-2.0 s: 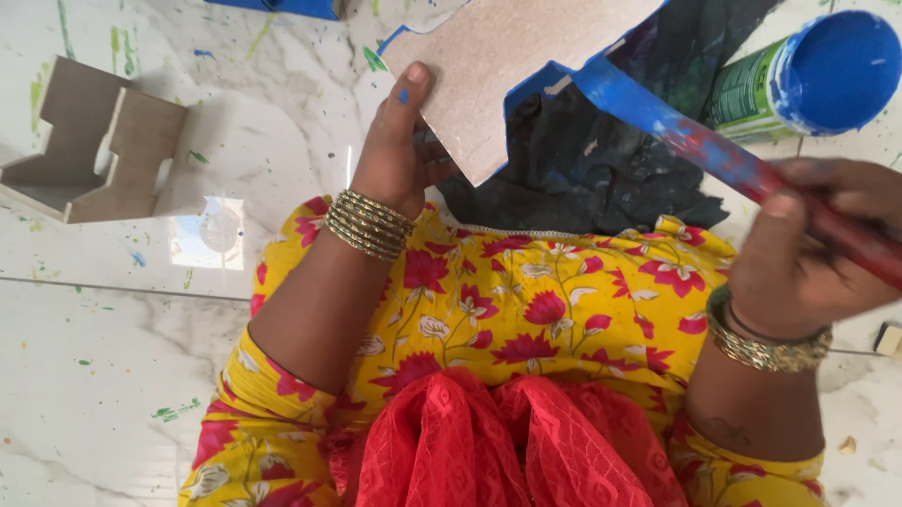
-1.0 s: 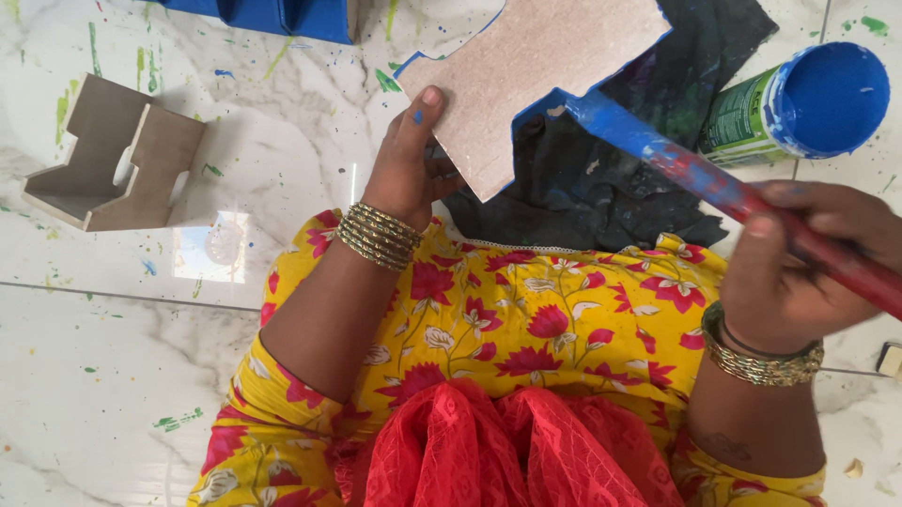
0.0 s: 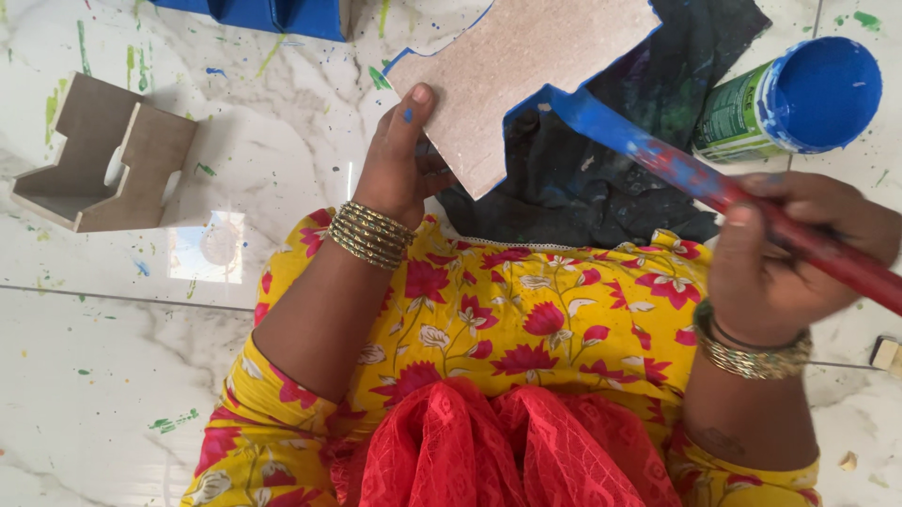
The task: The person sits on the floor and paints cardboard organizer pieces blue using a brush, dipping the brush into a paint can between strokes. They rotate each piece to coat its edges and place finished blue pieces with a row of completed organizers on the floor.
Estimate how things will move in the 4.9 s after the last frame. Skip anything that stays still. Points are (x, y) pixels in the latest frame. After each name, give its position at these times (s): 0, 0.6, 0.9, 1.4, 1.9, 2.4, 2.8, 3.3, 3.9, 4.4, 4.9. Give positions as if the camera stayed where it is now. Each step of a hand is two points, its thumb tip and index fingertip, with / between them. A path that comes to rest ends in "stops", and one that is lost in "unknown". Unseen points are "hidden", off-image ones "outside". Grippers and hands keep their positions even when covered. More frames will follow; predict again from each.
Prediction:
red-handled paintbrush: (733, 197) (733, 208) (735, 207) (728, 222) (732, 218) (714, 239) (711, 243) (708, 246) (724, 231) (750, 201) (751, 190)
right hand: (742, 210)/(803, 212) (754, 225)/(826, 229) (750, 226)/(822, 230) (741, 243)/(822, 245) (737, 239)/(818, 246) (691, 248)/(761, 243) (693, 262)/(765, 256) (682, 264)/(751, 260) (721, 248)/(796, 251) (755, 222)/(827, 227) (788, 214)/(842, 218)

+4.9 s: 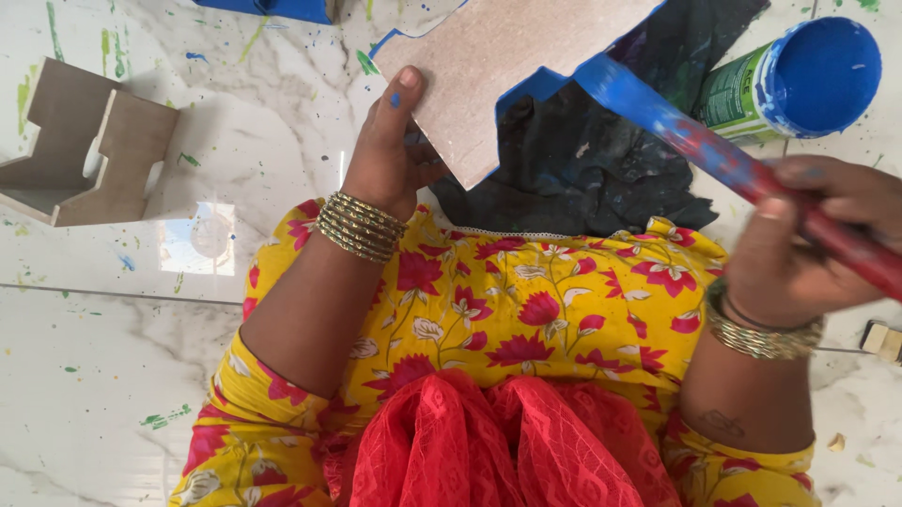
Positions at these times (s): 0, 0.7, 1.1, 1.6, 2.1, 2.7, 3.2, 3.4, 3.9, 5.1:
partly blue cardboard organizer piece: (507, 56) (468, 57) (462, 64) (471, 58) (474, 58) (478, 56) (491, 53) (492, 50) (500, 32) (491, 113)
red-handled paintbrush: (747, 176) (838, 115) (868, 122) (858, 122) (867, 130) outside (893, 128) outside (812, 90) (720, 164)
left hand: (407, 74)/(436, 73) (383, 85)/(397, 85) (378, 83)/(393, 86) (385, 83)/(404, 89) (387, 83)/(407, 89) (392, 82)/(411, 86) (400, 80)/(420, 84) (397, 81)/(418, 82) (403, 70)/(427, 77) (411, 87)/(466, 78)
right hand: (784, 201)/(838, 204) (823, 87)/(881, 82) (856, 105)/outside (839, 116)/outside (847, 120)/outside outside (872, 121)/outside outside outside (686, 176)/(749, 155)

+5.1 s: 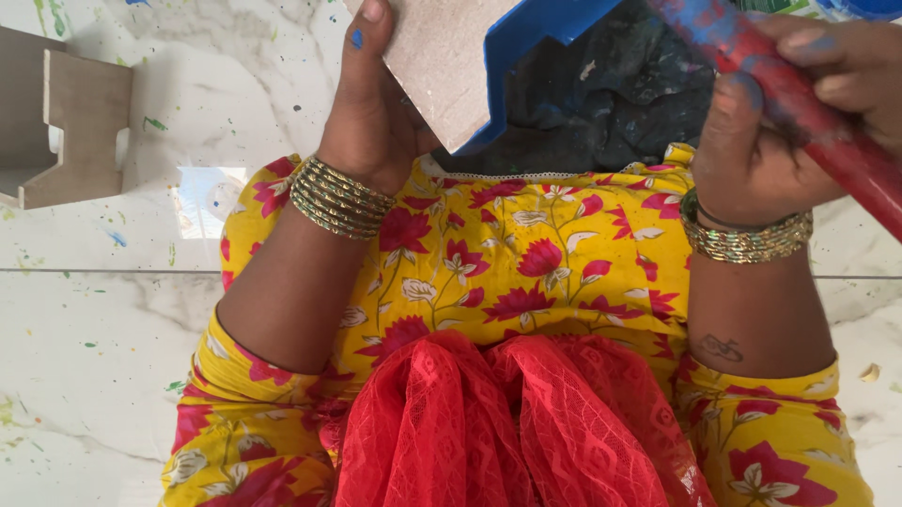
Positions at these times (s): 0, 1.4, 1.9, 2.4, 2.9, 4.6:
partly blue cardboard organizer piece: (476, 35) (472, 37) (466, 36) (463, 36) (454, 43) (424, 49)
red-handled paintbrush: (761, 70) (796, 52) (805, 40) (823, 59) (799, 57) (816, 106)
left hand: (371, 10)/outside (372, 0)/outside (359, 13)/outside (360, 4)/outside (358, 14)/outside (332, 18)/outside
right hand: (717, 91)/(799, 55) (760, 65)/(804, 42) (816, 95)/(851, 71) (888, 115)/(896, 79) (807, 86)/(842, 59) (716, 50)/(774, 45)

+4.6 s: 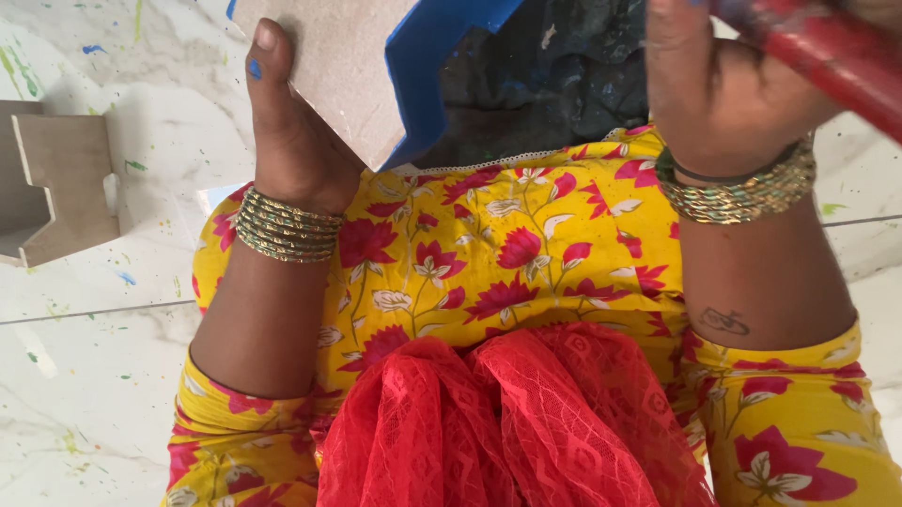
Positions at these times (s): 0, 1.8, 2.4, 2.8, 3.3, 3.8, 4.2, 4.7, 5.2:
partly blue cardboard organizer piece: (374, 45) (398, 34) (405, 35) (397, 38) (392, 32) (389, 22) (395, 13) outside outside
red-handled paintbrush: (803, 35) (775, 24) (764, 25) (770, 48) (776, 36) (781, 25) (785, 16) (793, 45) (808, 6)
left hand: (267, 35)/outside (290, 26)/outside (294, 34)/outside (286, 33)/outside (284, 28)/outside (279, 23)/outside (279, 27)/outside (292, 19)/outside (314, 18)/outside
right hand: outside (901, 51)/(885, 36) (818, 67)/(878, 31) (720, 52)/outside unknown

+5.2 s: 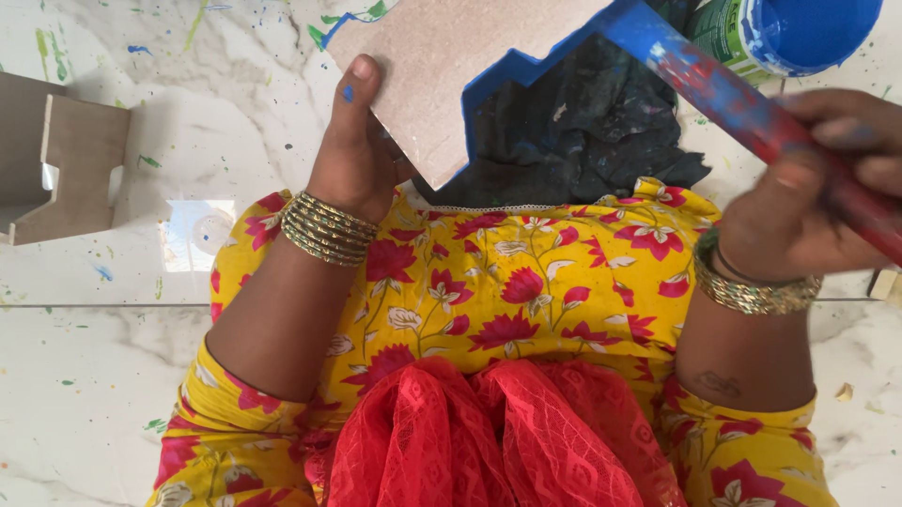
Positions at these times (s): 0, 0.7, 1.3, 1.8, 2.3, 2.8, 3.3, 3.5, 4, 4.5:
partly blue cardboard organizer piece: (465, 45) (457, 51) (444, 62) (447, 97) (425, 120) (429, 116) (440, 102) (451, 91) (449, 78) outside
red-handled paintbrush: (761, 124) (753, 121) (740, 117) (704, 163) (743, 155) (746, 116) (754, 104) (742, 113) (748, 112) (771, 96)
left hand: (367, 62)/(392, 49) (359, 61)/(384, 50) (348, 61)/(390, 37) (359, 70)/(414, 45) (347, 80)/(405, 62) (354, 86)/(390, 51) (357, 73)/(410, 47) (366, 62)/(412, 44) (361, 55)/(415, 47) (294, 17)/outside
right hand: (782, 171)/(865, 157) (812, 177)/(808, 146) (793, 176)/(852, 164) (660, 164)/(746, 137) (682, 131)/(722, 119) (734, 130)/(743, 116) (750, 130)/(778, 110) (762, 140)/(775, 123) (803, 175)/(785, 164) (844, 120)/(866, 115)

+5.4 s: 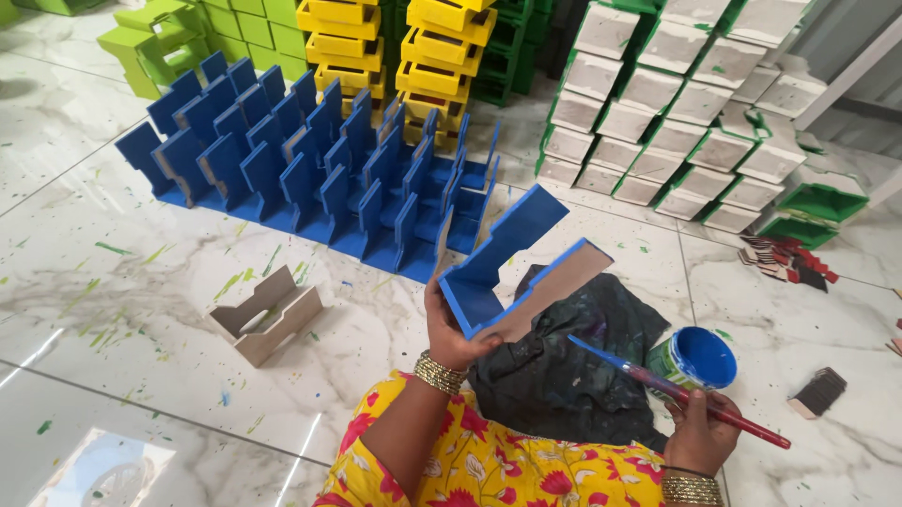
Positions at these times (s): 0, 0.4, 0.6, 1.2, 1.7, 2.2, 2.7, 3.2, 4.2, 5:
partly blue cardboard organizer piece: (519, 270) (527, 280) (545, 298) (561, 310) (566, 310) (573, 319) (577, 322) (578, 323) stops
red-handled paintbrush: (674, 392) (713, 403) (818, 396) (625, 403) (587, 408) (620, 424) (633, 426) (631, 430) (637, 435) (644, 437)
left hand: (500, 339)/(445, 259) (515, 355)/(457, 270) (524, 366)/(476, 285) (533, 379)/(489, 295) (539, 380)/(494, 294) (540, 384)/(498, 299) (540, 390)/(499, 301) (540, 391)/(502, 302) stops
right hand: (703, 370)/(720, 368) (757, 394)/(768, 398) (881, 449)/outside (630, 470)/(679, 471) (593, 478)/(627, 483) (638, 477)/(684, 480) (657, 474)/(710, 481) (643, 473)/(692, 483) (664, 491)/(716, 503) (670, 488)/(720, 504)

